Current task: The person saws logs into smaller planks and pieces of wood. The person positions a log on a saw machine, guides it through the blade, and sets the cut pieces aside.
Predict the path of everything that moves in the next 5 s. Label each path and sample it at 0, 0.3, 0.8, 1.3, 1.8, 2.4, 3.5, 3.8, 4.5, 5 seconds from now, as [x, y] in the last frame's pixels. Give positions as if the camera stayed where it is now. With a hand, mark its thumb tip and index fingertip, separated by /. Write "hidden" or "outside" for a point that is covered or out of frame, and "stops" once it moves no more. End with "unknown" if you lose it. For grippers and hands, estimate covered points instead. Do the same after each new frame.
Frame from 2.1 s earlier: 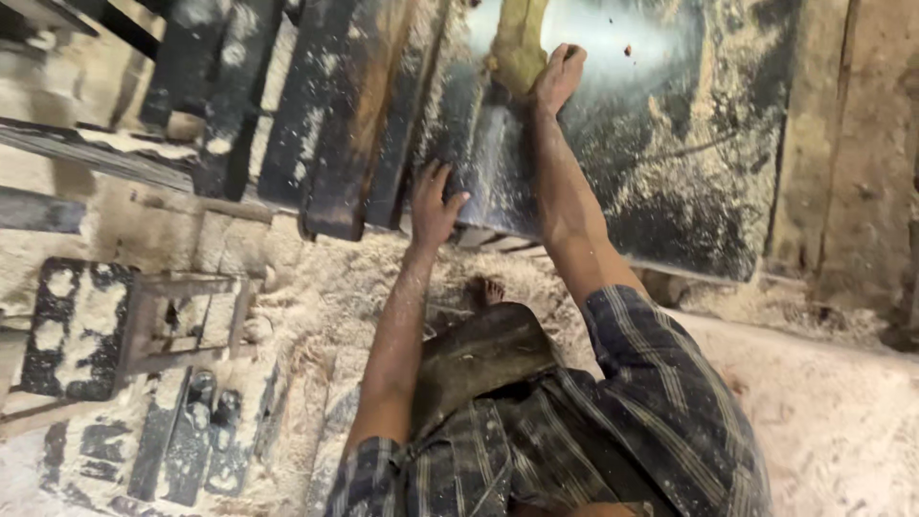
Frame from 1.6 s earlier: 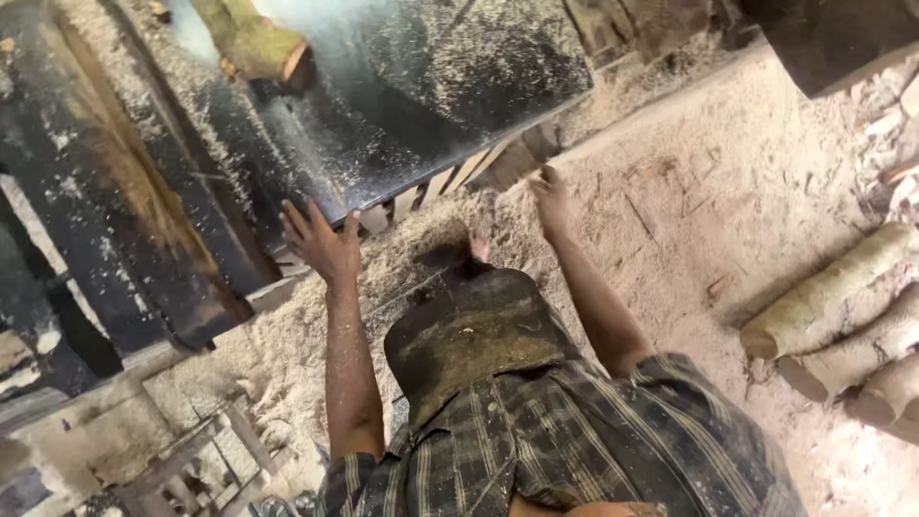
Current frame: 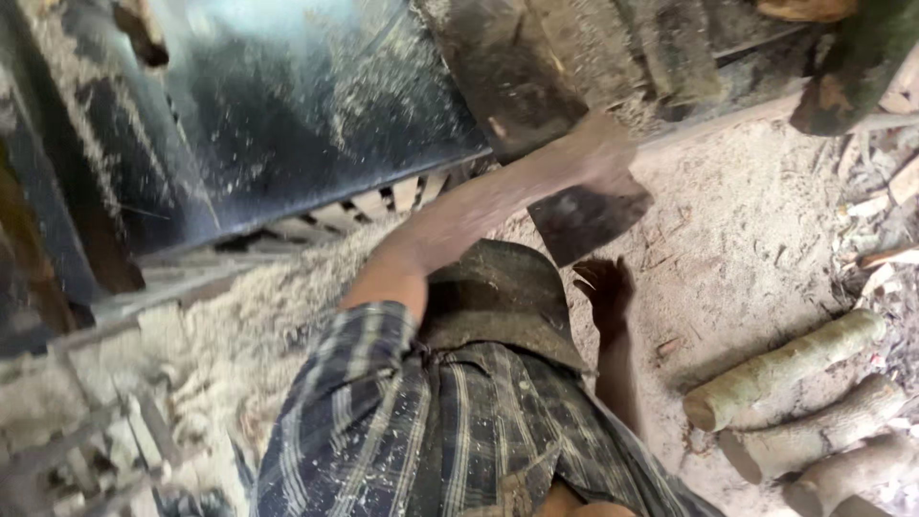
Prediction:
thick brown log with bark: [517, 93] [464, 127] [473, 90] [440, 79] [447, 136] [459, 188] [484, 204] [468, 193] [440, 159] [431, 149]
left hand: [645, 194]/[612, 172] [519, 261]/[507, 212] [428, 175]/[396, 159] [491, 153]/[406, 107] [446, 209]/[438, 204] [453, 295]/[464, 295] [493, 323]/[494, 313] [473, 310]/[490, 297] [444, 285]/[465, 272] [427, 255]/[449, 243]
right hand: [625, 260]/[594, 260] [539, 201]/[507, 210] [495, 142]/[451, 166] [471, 109]/[420, 129] [532, 179]/[493, 200] [547, 299]/[544, 225] [586, 335]/[571, 255] [567, 322]/[554, 238] [536, 289]/[526, 211] [513, 256]/[505, 180]

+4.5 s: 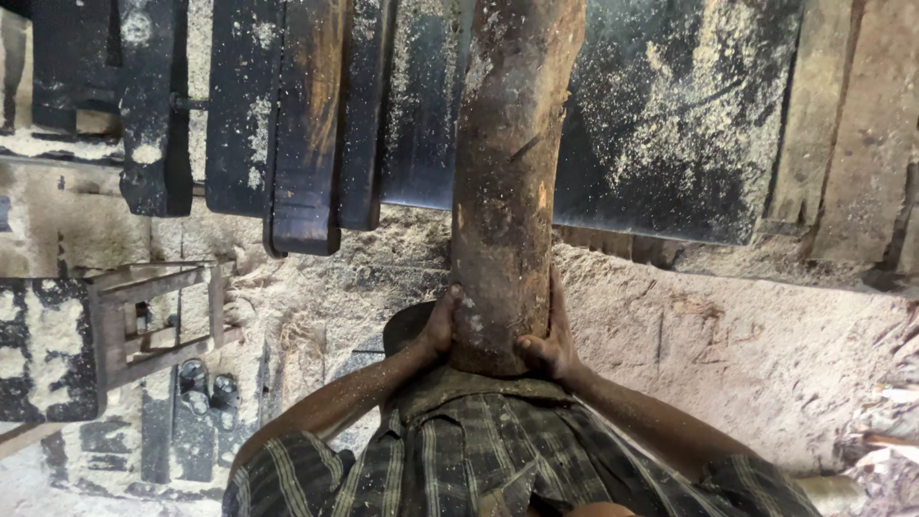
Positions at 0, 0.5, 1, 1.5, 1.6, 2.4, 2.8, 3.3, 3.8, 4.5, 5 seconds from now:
thick brown log with bark: [510, 172] [507, 155] [493, 131] [478, 52] [478, 34] outside outside outside outside outside [632, 108]
left hand: [453, 286]/[477, 283] [452, 251]/[477, 250] [448, 181]/[451, 178] [439, 82]/[452, 98] [440, 62]/[457, 85] outside outside [362, 34]/[359, 26] [365, 17]/[358, 6] [381, 62]/[375, 56] [528, 181]/[533, 191]
right hand: [526, 341]/[558, 264] [522, 301]/[555, 227] [513, 221]/[546, 160] [502, 111]/[534, 58] [502, 90]/[532, 36] outside outside outside outside [673, 49]/[669, 43] [628, 114]/[687, 74]

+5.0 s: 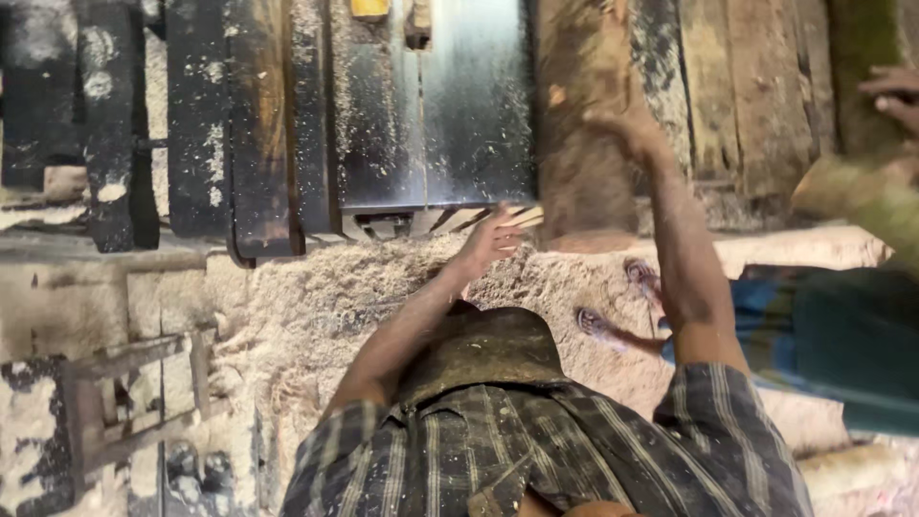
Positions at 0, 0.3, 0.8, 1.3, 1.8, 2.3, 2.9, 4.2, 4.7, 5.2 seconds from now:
thick brown log with bark: [586, 115] [549, 196] [483, 336] [494, 363] [509, 393] [510, 390] [515, 368] [481, 262] [451, 211] [441, 189]
left hand: [502, 207]/[508, 216] [495, 267]/[506, 260] [453, 489]/[469, 472] [469, 500]/[478, 478] outside/[488, 483] outside/[486, 484] [507, 505]/[488, 465] [478, 389]/[432, 342] [439, 310]/[405, 279] [399, 257]/[390, 229]
right hand: [584, 121]/[629, 73] [543, 214]/[586, 164] [498, 451]/[532, 362] [513, 484]/[542, 394] outside/[564, 441] outside/[572, 442] [545, 511]/[575, 422] [510, 423]/[535, 328] [474, 342]/[506, 263] [460, 276]/[489, 213]

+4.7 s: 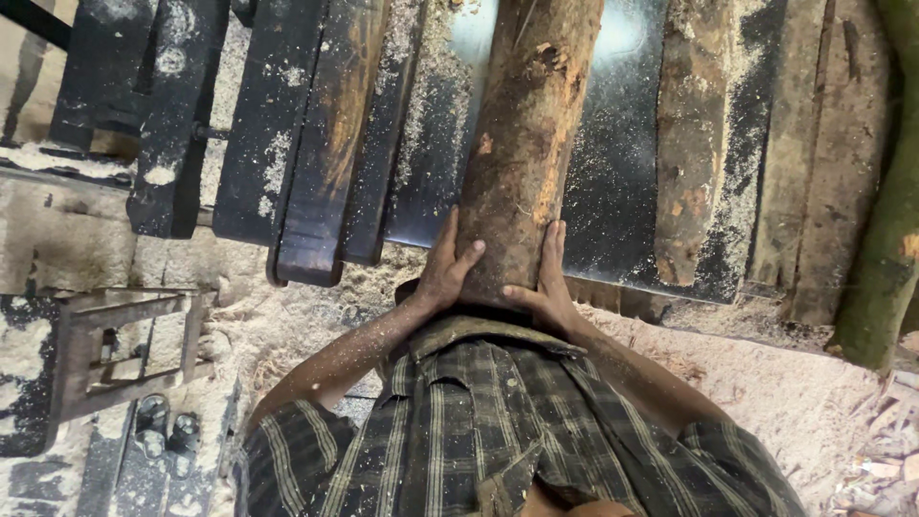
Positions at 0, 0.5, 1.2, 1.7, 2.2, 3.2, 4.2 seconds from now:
thick brown log with bark: [527, 144] [525, 117] [512, 76] [511, 28] [537, 35] [537, 35] [492, 225]
long dark saw fence with a worn brown face: [330, 141] [330, 141] [330, 141] [330, 141] [308, 182] [355, 190] [363, 86]
left hand: [482, 243]/[452, 208] [459, 175]/[453, 153] [437, 75]/[433, 57] [288, 250]/[301, 243] [331, 240]/[325, 241] [386, 278]/[332, 267] [429, 350]/[419, 307]
right hand: [504, 290]/[559, 223] [512, 218]/[559, 167] [548, 103]/[546, 85] [558, 10]/[556, 4] [406, 122]/[446, 94] [392, 178]/[408, 172] [497, 252]/[517, 222]

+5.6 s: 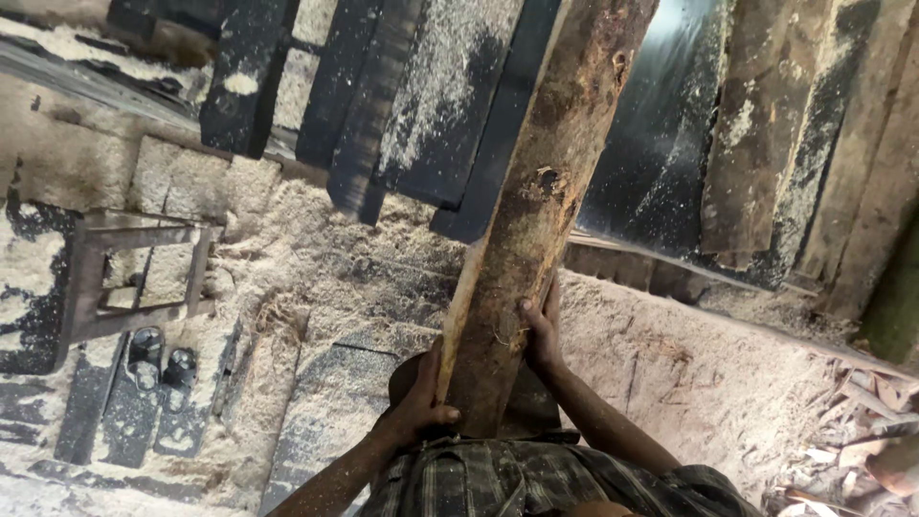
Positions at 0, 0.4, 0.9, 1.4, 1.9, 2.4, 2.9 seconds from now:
thick brown log with bark: [543, 201] [550, 63] outside [549, 31] outside outside outside
left hand: [457, 413]/[438, 336] [470, 285]/[442, 227] [466, 159]/[419, 137] [493, 157]/[471, 121] [486, 121]/[472, 87] [508, 9]/outside outside
right hand: [526, 303]/[545, 263] [538, 177]/[554, 156] [550, 56]/[562, 56] [505, 189]/[539, 158] [494, 172]/[526, 140] [531, 66]/[563, 45] [653, 90]/[738, 68]

